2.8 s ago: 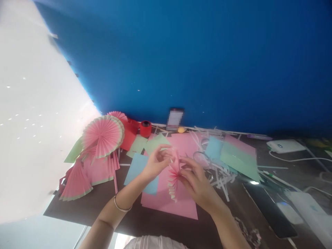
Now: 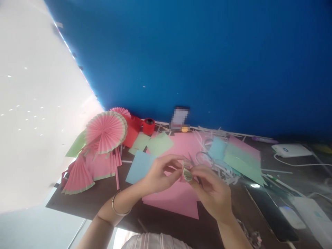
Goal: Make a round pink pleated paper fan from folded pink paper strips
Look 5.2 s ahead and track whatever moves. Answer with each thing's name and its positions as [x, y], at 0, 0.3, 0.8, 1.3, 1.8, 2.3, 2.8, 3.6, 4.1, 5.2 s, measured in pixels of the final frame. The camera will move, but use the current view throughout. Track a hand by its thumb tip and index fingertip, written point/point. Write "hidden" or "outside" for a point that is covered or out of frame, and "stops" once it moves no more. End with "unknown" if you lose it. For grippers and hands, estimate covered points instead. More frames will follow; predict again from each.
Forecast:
pink pleated paper fan with green edge: [185, 172] [186, 171] [189, 170] [188, 170] [188, 171] [187, 172] [188, 171] [184, 161] [183, 151] [184, 153]
left hand: [184, 170]/[188, 160] [184, 171]/[188, 161] [187, 179]/[196, 159] [184, 172]/[189, 161] [187, 177]/[187, 170] [183, 173]/[185, 173] [183, 173]/[184, 172] [183, 162]/[179, 158] [172, 148]/[172, 149] [177, 157]/[172, 158]
right hand: [188, 176]/[188, 178] [188, 175]/[188, 176] [191, 170]/[192, 169] [192, 175]/[193, 171] [192, 173]/[195, 173] [189, 173]/[188, 174] [191, 175]/[189, 173] [191, 168]/[195, 156] [195, 165]/[200, 158] [189, 167]/[188, 162]

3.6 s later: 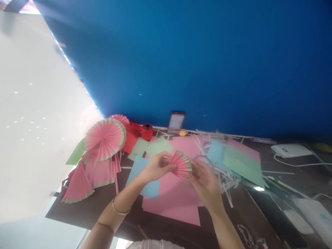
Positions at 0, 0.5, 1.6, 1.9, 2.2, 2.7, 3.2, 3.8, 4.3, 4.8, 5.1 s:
pink pleated paper fan with green edge: [180, 165] [179, 155] [181, 157] [181, 157] [173, 168] [162, 163] [160, 163] [160, 165] [162, 167] [163, 172] [165, 173]
left hand: [178, 166]/[175, 162] [168, 152]/[168, 153] [174, 161]/[169, 162] [165, 154]/[167, 152] [170, 164]/[169, 155] [152, 159]/[157, 156] [150, 166]/[158, 159] [150, 165]/[155, 163] [150, 165]/[158, 160] [160, 163]/[162, 163] [162, 165]/[162, 166]
right hand: [187, 172]/[191, 159] [191, 169]/[195, 162] [186, 171]/[186, 166] [195, 169]/[194, 166] [188, 169]/[187, 162] [177, 169]/[172, 169] [173, 162]/[162, 158] [174, 165]/[166, 161] [161, 157]/[160, 155] [166, 163]/[165, 164] [166, 166]/[165, 167]

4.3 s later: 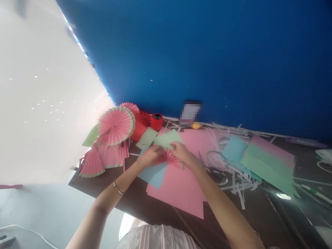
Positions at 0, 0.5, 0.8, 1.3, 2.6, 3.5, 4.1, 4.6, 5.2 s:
pink pleated paper fan with green edge: [169, 158] [170, 163] [172, 164] [171, 165] [172, 163] [171, 161] [172, 165] [172, 163] [172, 163]
left hand: [157, 154]/[166, 151] [168, 154]/[169, 154] [169, 156]/[169, 157] [167, 156]/[169, 154] [162, 169]/[161, 166] [155, 168]/[160, 169] [158, 177]/[161, 177] [159, 173]/[162, 174] [159, 170]/[161, 169]
right hand: [169, 148]/[168, 146] [173, 154]/[173, 156] [174, 158]/[172, 158] [176, 157]/[176, 160] [186, 170]/[184, 170] [181, 178]/[180, 176] [177, 181]/[174, 181] [178, 174]/[178, 176] [179, 173]/[179, 173]

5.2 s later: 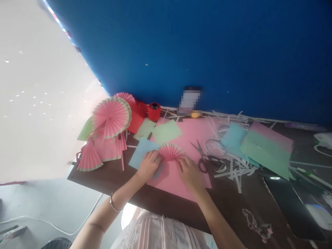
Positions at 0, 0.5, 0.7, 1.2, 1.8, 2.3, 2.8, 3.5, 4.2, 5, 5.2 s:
pink pleated paper fan with green edge: [170, 153] [170, 154] [170, 154] [170, 155] [170, 157] stops
light blue paper sheet: [146, 158] [146, 158] [146, 158] [146, 158] [146, 158] [146, 158] [146, 158] [146, 163] stops
left hand: [157, 160]/[159, 160] [158, 161]/[160, 161] [157, 162]/[159, 163] [159, 167]/[162, 165] [163, 171]/[164, 169] [165, 171]/[166, 169] [163, 164]/[169, 164] [167, 161]/[171, 160] [166, 158]/[170, 157] stops
right hand: [178, 162]/[178, 163] [180, 163]/[179, 166] [181, 163]/[178, 159] [176, 164]/[178, 167] [174, 164]/[175, 168] [176, 162]/[174, 166] [176, 161]/[173, 163] [183, 166]/[182, 162] [182, 172]/[176, 170] [174, 170]/[174, 173] [175, 170]/[174, 173]

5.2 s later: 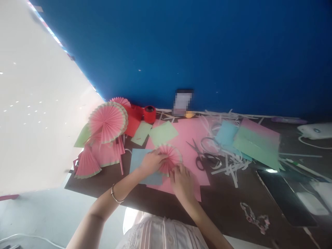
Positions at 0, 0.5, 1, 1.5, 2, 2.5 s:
pink pleated paper fan with green edge: [169, 159] [168, 160] [168, 160] [169, 160] [170, 154] [172, 142]
light blue paper sheet: [146, 167] [148, 172] stops
left hand: [164, 158]/[167, 157] [164, 161]/[167, 158] [166, 160]/[168, 159] [166, 160]/[169, 159] [156, 150]/[155, 144] [162, 145]/[159, 136]
right hand: [173, 170]/[173, 173] [183, 167]/[178, 168] [179, 165]/[176, 164] [181, 166]/[179, 167] [186, 163]/[180, 161] [186, 154]/[181, 150]

